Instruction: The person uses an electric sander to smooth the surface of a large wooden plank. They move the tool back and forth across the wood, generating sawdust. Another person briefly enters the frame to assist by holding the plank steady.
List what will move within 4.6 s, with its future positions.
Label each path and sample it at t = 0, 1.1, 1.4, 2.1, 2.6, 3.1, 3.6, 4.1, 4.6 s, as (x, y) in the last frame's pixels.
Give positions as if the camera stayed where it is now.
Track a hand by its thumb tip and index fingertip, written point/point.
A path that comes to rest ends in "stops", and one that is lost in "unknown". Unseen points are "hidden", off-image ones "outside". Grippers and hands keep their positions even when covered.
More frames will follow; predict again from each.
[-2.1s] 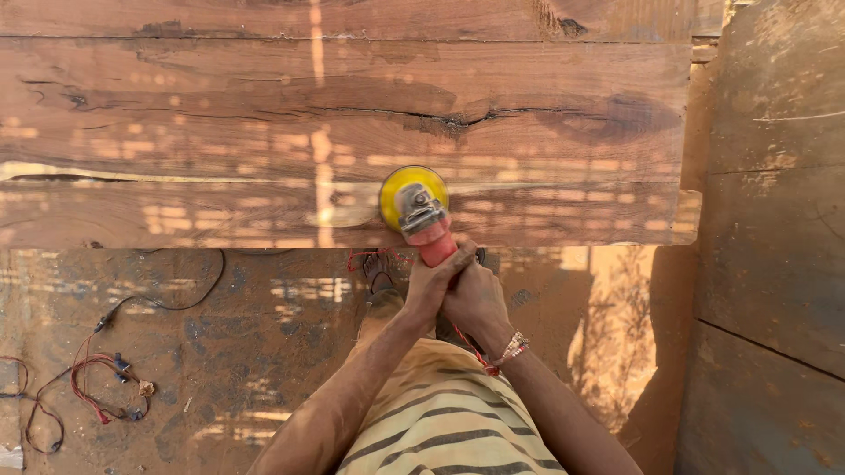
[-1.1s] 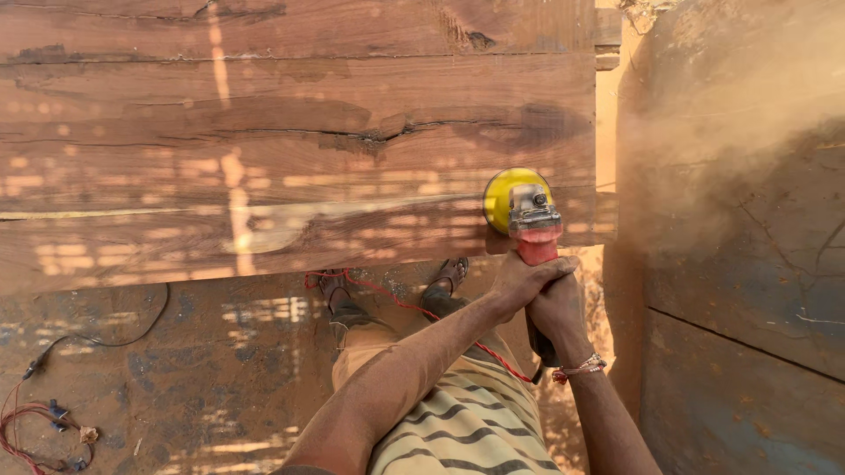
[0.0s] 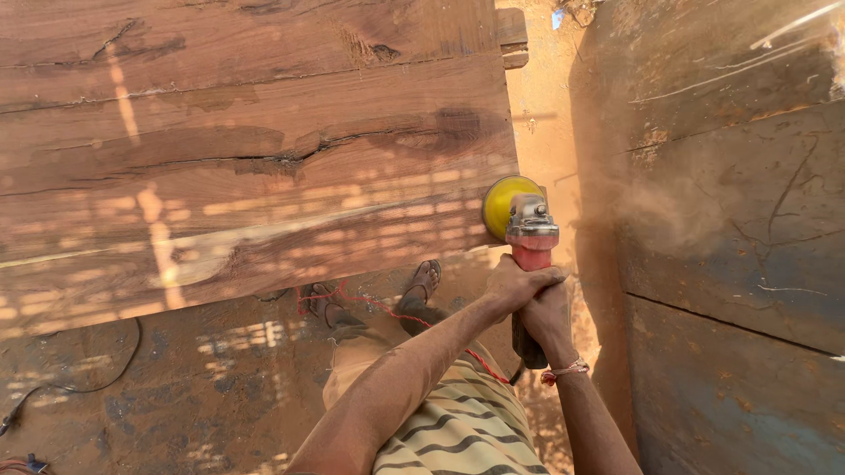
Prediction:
red electric sander with yellow disc: (531, 243) (446, 235) (369, 264) (528, 282) (526, 285) (377, 304) (193, 309) (442, 304) (535, 282)
left hand: (561, 272)/(541, 274) (473, 264)/(458, 269) (412, 279)/(409, 283) (558, 314)/(533, 310) (551, 320)/(525, 309) (398, 334)/(393, 317) (222, 326)/(242, 316) (460, 344)/(455, 340) (550, 327)/(523, 319)
right hand: (515, 283)/(526, 281) (432, 279)/(444, 276) (393, 310)/(408, 302) (510, 322)/(522, 316) (500, 320)/(513, 318) (372, 350)/(392, 338) (220, 360)/(244, 344) (430, 348)/(447, 344) (503, 316)/(514, 322)

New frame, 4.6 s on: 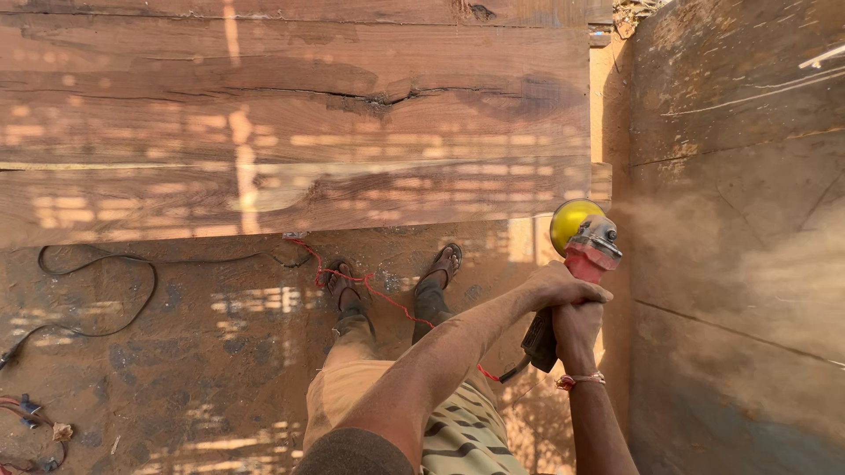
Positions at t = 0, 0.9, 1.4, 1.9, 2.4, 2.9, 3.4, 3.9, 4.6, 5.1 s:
red electric sander with yellow disc: (588, 257) (438, 235) (556, 247) (425, 240) (444, 223) (568, 217) (321, 185) (299, 57) (471, 82) (542, 82)
left hand: (604, 299)/(570, 294) (466, 259)/(463, 267) (582, 280)/(560, 284) (461, 259)/(455, 255) (474, 241)/(472, 247) (593, 249)/(573, 256) (360, 194)/(365, 198) (328, 58)/(339, 80) (504, 89)/(497, 106) (570, 93)/(564, 108)
right hand: (553, 289)/(561, 296) (433, 284)/(447, 281) (534, 284)/(548, 282) (436, 288)/(447, 279) (441, 268)/(453, 262) (543, 257)/(553, 262) (347, 228)/(364, 224) (311, 110)/(342, 106) (466, 140)/(486, 137) (526, 132)/(537, 140)

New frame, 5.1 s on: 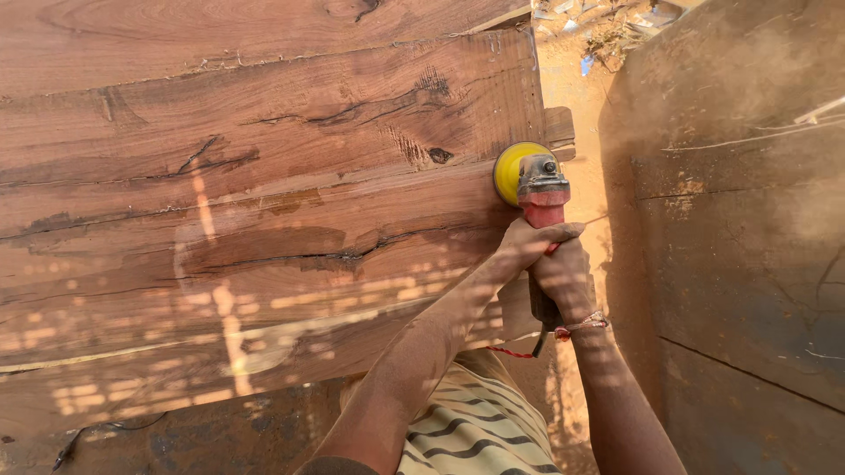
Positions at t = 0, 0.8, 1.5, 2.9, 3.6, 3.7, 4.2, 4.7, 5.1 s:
red electric sander with yellow disc: (543, 202) (561, 247) (331, 217) (362, 230) (340, 226) (343, 227) (279, 228) (205, 271) (363, 241)
left hand: (572, 226)/(568, 232) (573, 295)/(565, 298) (357, 238)/(358, 247) (373, 263)/(378, 258) (352, 259)/(348, 255) (353, 262)/(348, 256) (302, 273)/(297, 265) (217, 297)/(229, 292) (374, 293)/(356, 267)
right hand: (532, 247)/(543, 249) (536, 290)/(544, 292) (334, 268)/(354, 266) (360, 279)/(376, 274) (326, 264)/(347, 248) (321, 266)/(343, 247) (275, 271)/(299, 240) (252, 326)/(267, 292) (351, 306)/(374, 300)

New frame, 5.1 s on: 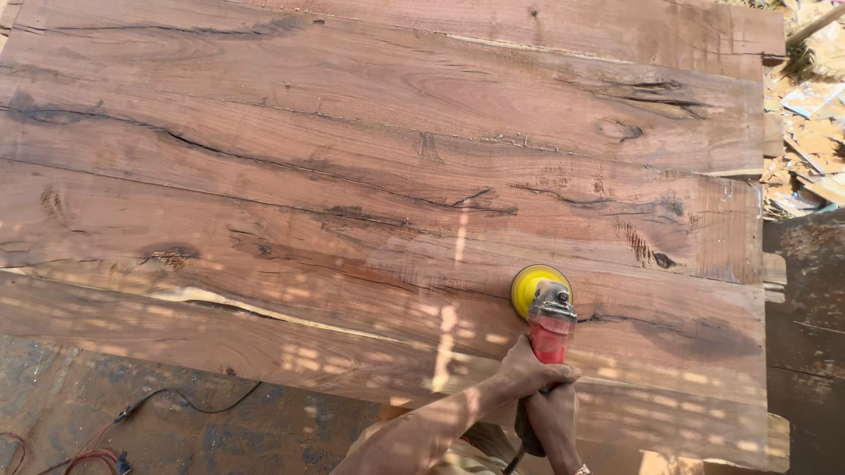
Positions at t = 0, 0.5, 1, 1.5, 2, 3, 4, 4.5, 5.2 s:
red electric sander with yellow disc: (551, 325) (434, 300) (445, 342) (563, 369) (599, 373) (573, 375) (556, 357) (621, 364) (635, 378)
left hand: (571, 376)/(535, 345) (465, 335)/(454, 325) (472, 374)/(460, 357) (589, 418)/(557, 401) (617, 427)/(575, 390) (602, 429)/(559, 394) (593, 405)/(563, 383) (658, 411)/(617, 385) (683, 430)/(635, 397)
right hand: (523, 379)/(537, 380) (428, 362)/(443, 350) (435, 404)/(454, 388) (537, 423)/(554, 418) (553, 422)/(567, 419) (543, 435)/(558, 422) (548, 419)/(563, 400) (598, 416)/(611, 411) (625, 445)/(631, 439)

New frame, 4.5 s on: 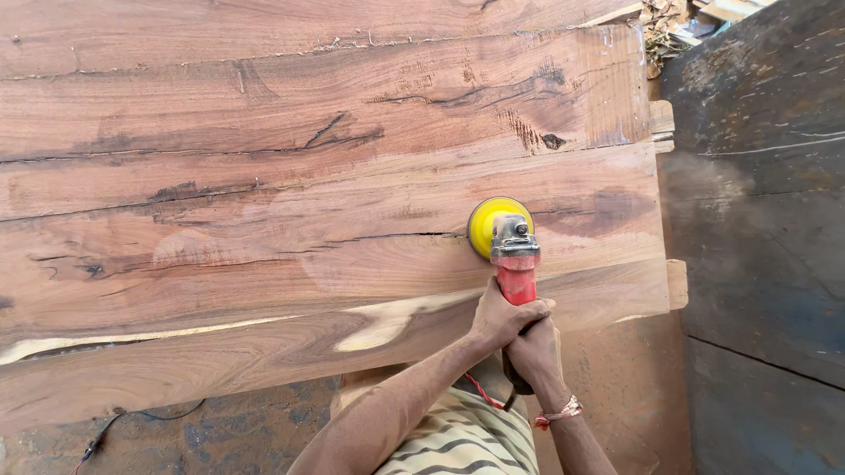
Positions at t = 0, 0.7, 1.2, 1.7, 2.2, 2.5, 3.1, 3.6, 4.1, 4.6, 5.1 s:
red electric sander with yellow disc: (514, 264) (531, 272) (567, 245) (630, 263) (541, 196) (626, 231) (638, 234) (562, 260) (516, 258) (620, 288) (573, 295)
left hand: (546, 302)/(514, 284) (574, 309)/(535, 289) (610, 280)/(564, 262) (652, 313)/(594, 279) (586, 230)/(554, 225) (658, 276)/(605, 254) (665, 286)/(608, 263) (595, 305)/(551, 278) (560, 295)/(524, 281) (641, 338)/(589, 304) (618, 332)/(578, 311)
right hand: (499, 320)/(513, 309) (531, 335)/(537, 327) (565, 305)/(572, 301) (594, 314)/(601, 312) (547, 259)/(552, 251) (600, 288)/(608, 284) (606, 292)/(614, 290) (537, 317)/(548, 313) (523, 322)/(532, 321) (582, 339)/(591, 335) (573, 351)/(579, 334)

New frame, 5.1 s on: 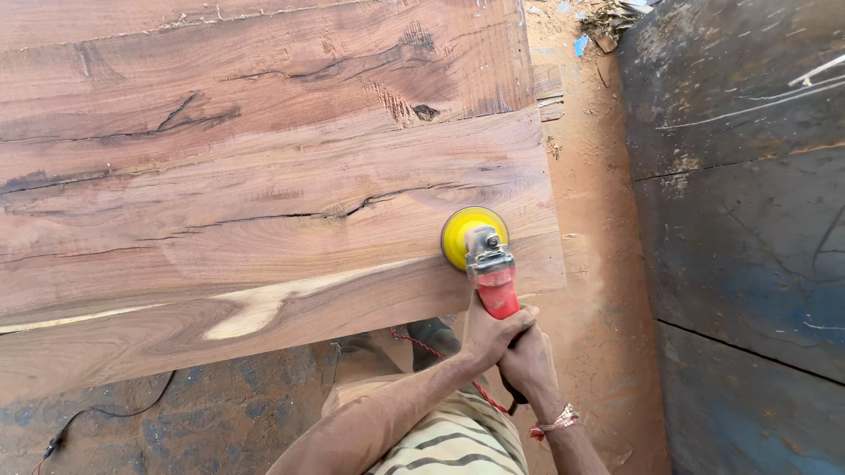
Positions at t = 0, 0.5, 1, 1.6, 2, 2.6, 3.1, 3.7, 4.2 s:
red electric sander with yellow disc: (492, 276) (465, 267) (553, 273) (513, 274) (244, 286) (76, 324) (265, 292) outside outside
left hand: (529, 312)/(499, 292) (510, 296)/(479, 280) (576, 320)/(533, 291) (530, 328)/(488, 287) (258, 326)/(256, 301) (93, 340)/(111, 325) (264, 369)/(276, 321) outside outside
right hand: (490, 334)/(502, 316) (477, 325)/(492, 315) (524, 327)/(534, 319) (487, 330)/(501, 326) (261, 357)/(289, 331) (107, 385)/(145, 358) (244, 369)/(278, 358) outside outside

